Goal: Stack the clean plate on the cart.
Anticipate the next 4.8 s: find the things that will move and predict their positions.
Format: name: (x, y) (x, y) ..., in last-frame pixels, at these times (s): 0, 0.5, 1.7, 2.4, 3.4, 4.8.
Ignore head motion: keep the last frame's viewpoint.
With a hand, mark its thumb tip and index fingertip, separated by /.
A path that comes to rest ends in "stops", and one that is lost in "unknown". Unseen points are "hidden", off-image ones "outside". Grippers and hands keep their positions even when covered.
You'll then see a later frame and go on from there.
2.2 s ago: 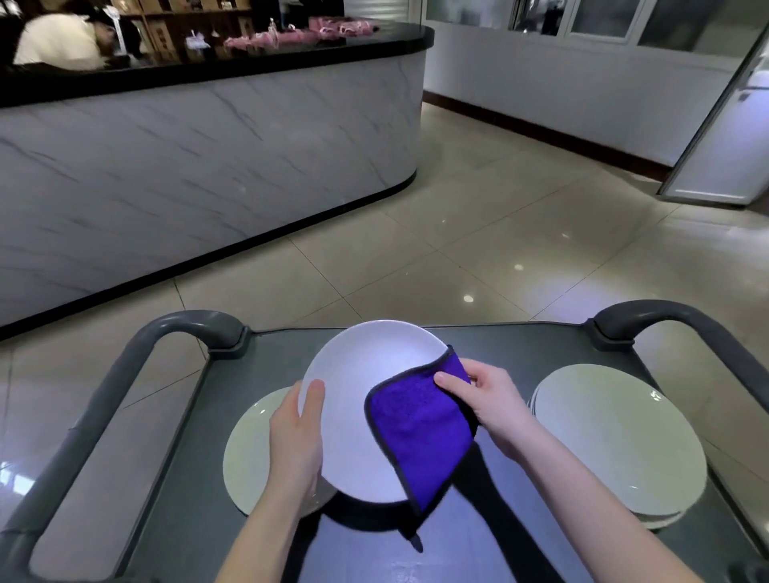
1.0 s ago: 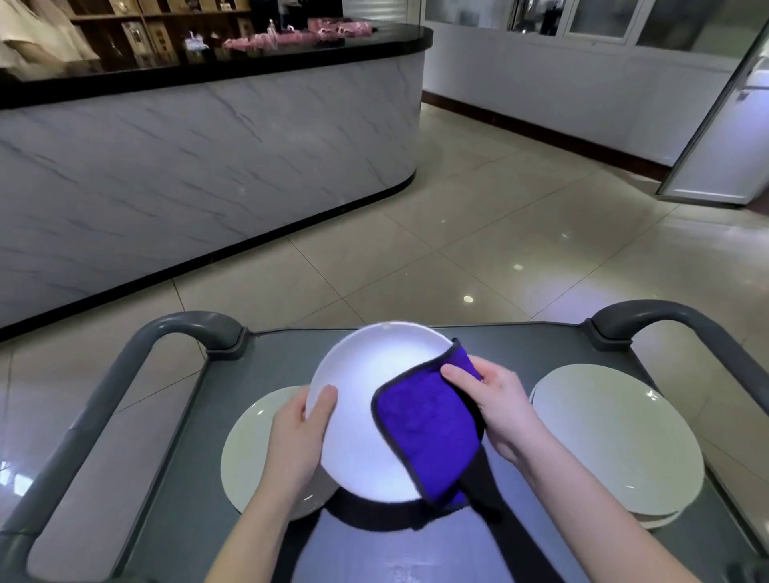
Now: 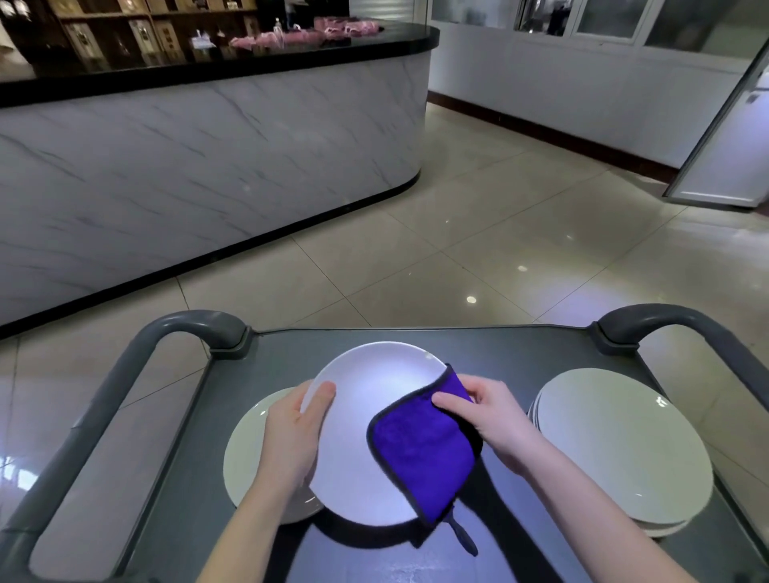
white plate: (386, 433) (396, 402) (394, 457) (397, 447) (393, 409) (392, 414)
purple cleaning cloth: (424, 447) (433, 428) (428, 446) (427, 435) (431, 430) (436, 436)
left hand: (326, 381)/(339, 403) (332, 382)/(346, 377) (386, 390)/(381, 410) (370, 383)/(368, 410) (323, 379)/(342, 384) (322, 371)/(317, 354)
right hand: (433, 398)/(433, 405) (451, 370)/(442, 367) (406, 393)/(407, 397) (404, 382)/(415, 389) (451, 373)/(441, 375) (440, 392)/(428, 386)

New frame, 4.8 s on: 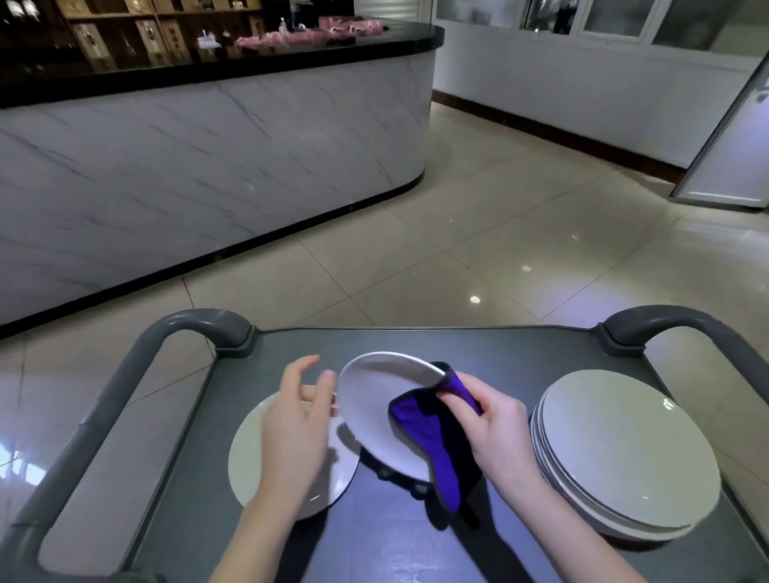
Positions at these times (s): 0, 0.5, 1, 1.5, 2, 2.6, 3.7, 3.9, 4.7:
white plate: (396, 415) (371, 439) (368, 446) (368, 442) (373, 438) (374, 444) (357, 431) (361, 426) (332, 413)
purple cleaning cloth: (441, 436) (409, 426) (404, 432) (419, 404) (432, 413) (414, 445) (388, 404) (412, 403) (427, 408)
left hand: (327, 370)/(322, 354) (365, 421)/(359, 420) (336, 427)/(336, 386) (323, 419)/(327, 386) (335, 411)/(337, 371) (332, 407)/(315, 361) (325, 397)/(321, 361) (313, 397)/(303, 367) (276, 402)/(277, 393)
right hand: (444, 393)/(433, 386) (391, 468)/(382, 430) (413, 440)/(402, 424) (381, 421)/(371, 379) (379, 404)/(372, 363) (393, 379)/(384, 347) (362, 475)/(341, 431) (428, 458)/(411, 419) (396, 422)/(372, 405)

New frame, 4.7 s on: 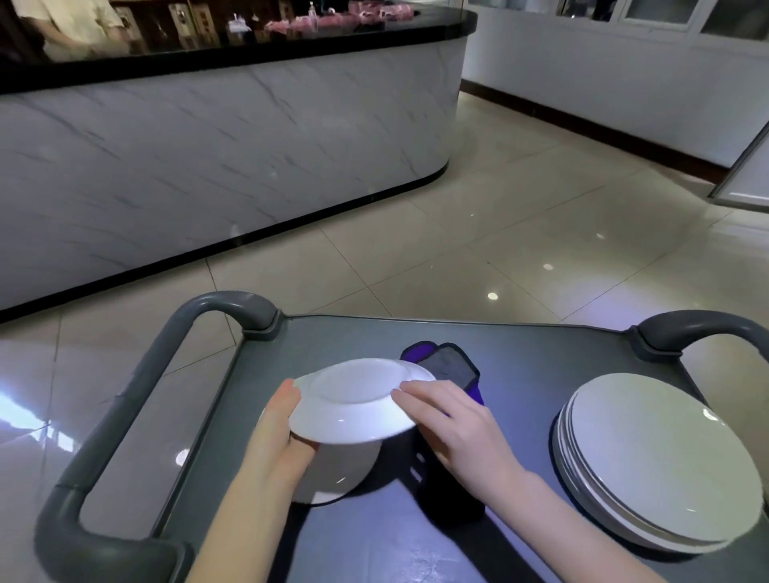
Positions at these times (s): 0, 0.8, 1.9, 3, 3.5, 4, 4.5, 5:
white plate: (362, 400) (327, 424) (325, 433) (299, 431) stops
white plate: (664, 456) (664, 456) (664, 456) (608, 445) (598, 440) (485, 404) (391, 396) (374, 413)
purple cleaning cloth: (446, 370) (446, 370) (446, 370) (446, 370) (446, 370) (446, 370) (446, 370) (457, 439)
left hand: (305, 386)/(304, 377) (254, 424)/(257, 400) (264, 447)/(259, 421) (612, 454)/(576, 417) (606, 459)/(583, 409) (475, 408)/(470, 361) (340, 374)/(332, 354) (314, 379)/(317, 358)
right hand: (425, 413)/(402, 395) (374, 397)/(373, 382) (372, 411)/(366, 397) (713, 471)/(736, 434) (710, 470)/(715, 427) (586, 413)/(574, 379) (450, 403)/(446, 374) (451, 378)/(474, 378)

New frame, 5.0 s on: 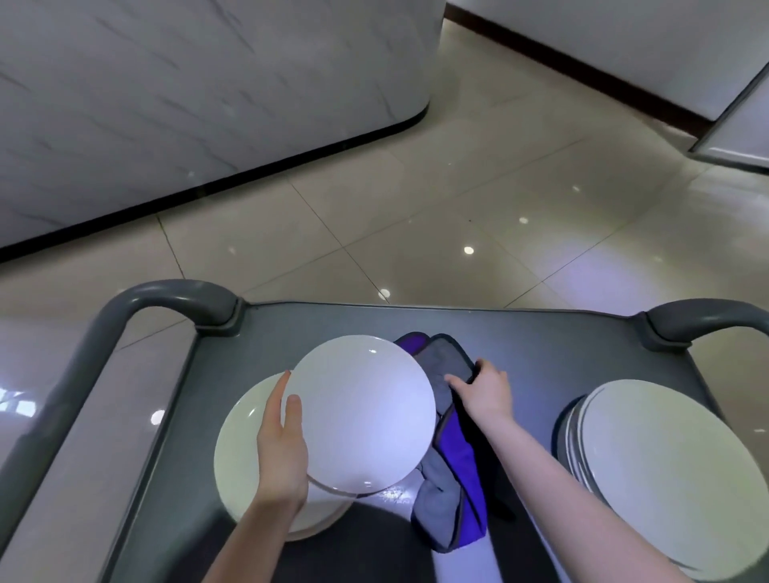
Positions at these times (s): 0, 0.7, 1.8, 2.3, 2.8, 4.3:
white plate: (358, 415) (413, 431) (442, 436) (469, 433) (449, 435) (476, 457)
purple cleaning cloth: (452, 445) (477, 419) (478, 453) (483, 453) (462, 448) (497, 454)
left hand: (288, 394)/(290, 370) (333, 406)/(336, 382) (347, 401)/(358, 368) (378, 394)/(395, 366) (362, 399)/(373, 363) (385, 395)/(405, 366)
right hand: (446, 378)/(471, 374) (503, 432)/(489, 424) (459, 483)/(438, 417) (403, 438)/(391, 376) (404, 414)/(396, 353) (440, 424)/(426, 363)

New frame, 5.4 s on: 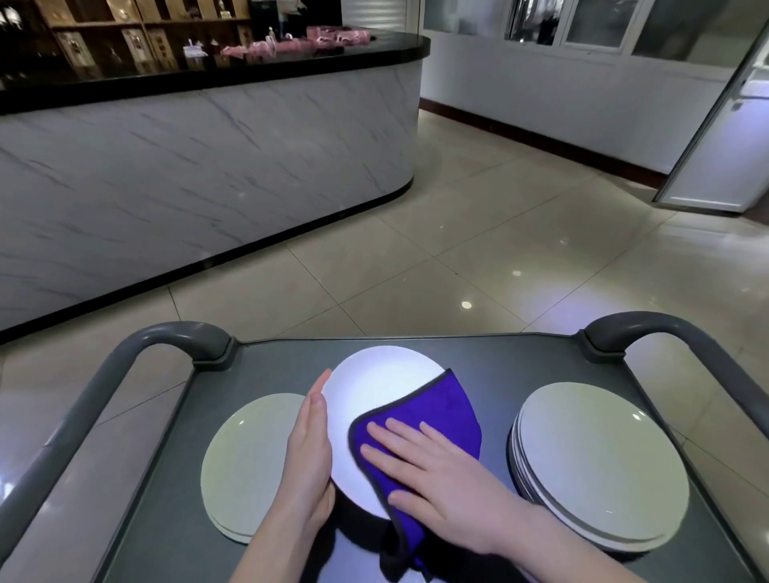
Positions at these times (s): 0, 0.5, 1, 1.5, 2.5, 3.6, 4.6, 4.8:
white plate: (394, 430) (396, 428) (382, 430) (396, 443) (396, 424) (418, 462) (406, 386) (399, 391)
purple cleaning cloth: (418, 445) (417, 441) (423, 449) (446, 432) (459, 459) (460, 435) (449, 455) (441, 461)
left hand: (319, 389)/(338, 371) (327, 385)/(349, 364) (319, 405)/(319, 376) (329, 401)/(334, 369) (334, 382)/(347, 355) (383, 396)/(402, 389) (344, 384)/(353, 375) (335, 385)/(340, 376)
right hand: (390, 489)/(365, 442) (357, 470)/(333, 425) (423, 419)/(429, 367) (431, 388)/(436, 368) (445, 412)/(444, 408) (424, 385)/(446, 402) (461, 373)/(451, 375) (449, 388)/(439, 389)

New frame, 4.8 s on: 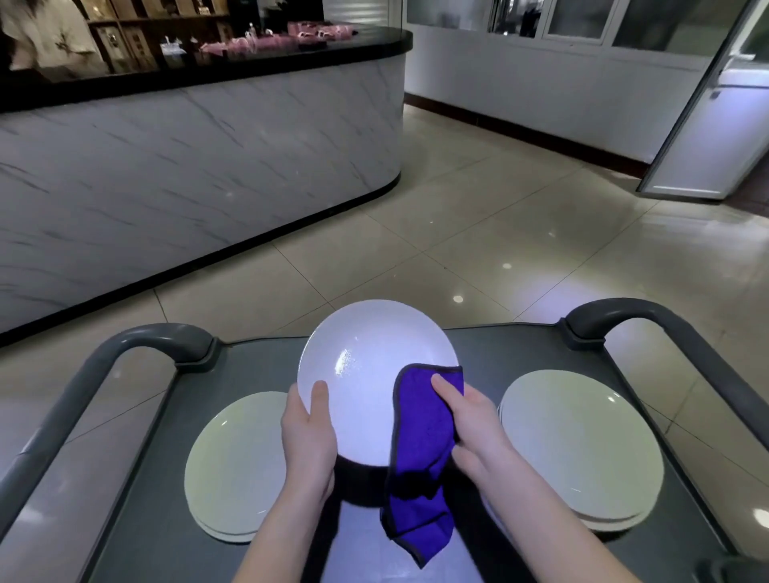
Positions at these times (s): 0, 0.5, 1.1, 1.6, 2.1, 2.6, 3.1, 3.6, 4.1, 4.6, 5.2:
white plate: (379, 383) (390, 440) (388, 467) (375, 398) (384, 458) (384, 444) (372, 391) (379, 447) (372, 432) (375, 388) (373, 428)
purple cleaning cloth: (422, 451) (438, 413) (434, 427) (428, 447) (429, 423) (438, 431) (427, 447) (429, 425) (432, 432) (429, 441) (431, 429)
left hand: (314, 380)/(319, 371) (344, 377)/(354, 392) (360, 390)/(361, 405) (305, 385)/(327, 391) (337, 387)/(344, 416) (341, 369)/(333, 402) (297, 379)/(318, 373) (336, 372)/(331, 408) (323, 364)/(320, 398) (296, 372)/(323, 392) (305, 368)/(296, 403)
right hand: (428, 379)/(419, 380) (407, 368)/(419, 381) (401, 392)/(415, 404) (425, 376)/(417, 384) (398, 378)/(411, 394) (410, 378)/(415, 394) (426, 374)/(415, 381) (394, 374)/(409, 391) (405, 375)/(410, 391) (427, 365)/(417, 372) (410, 375)/(410, 390)

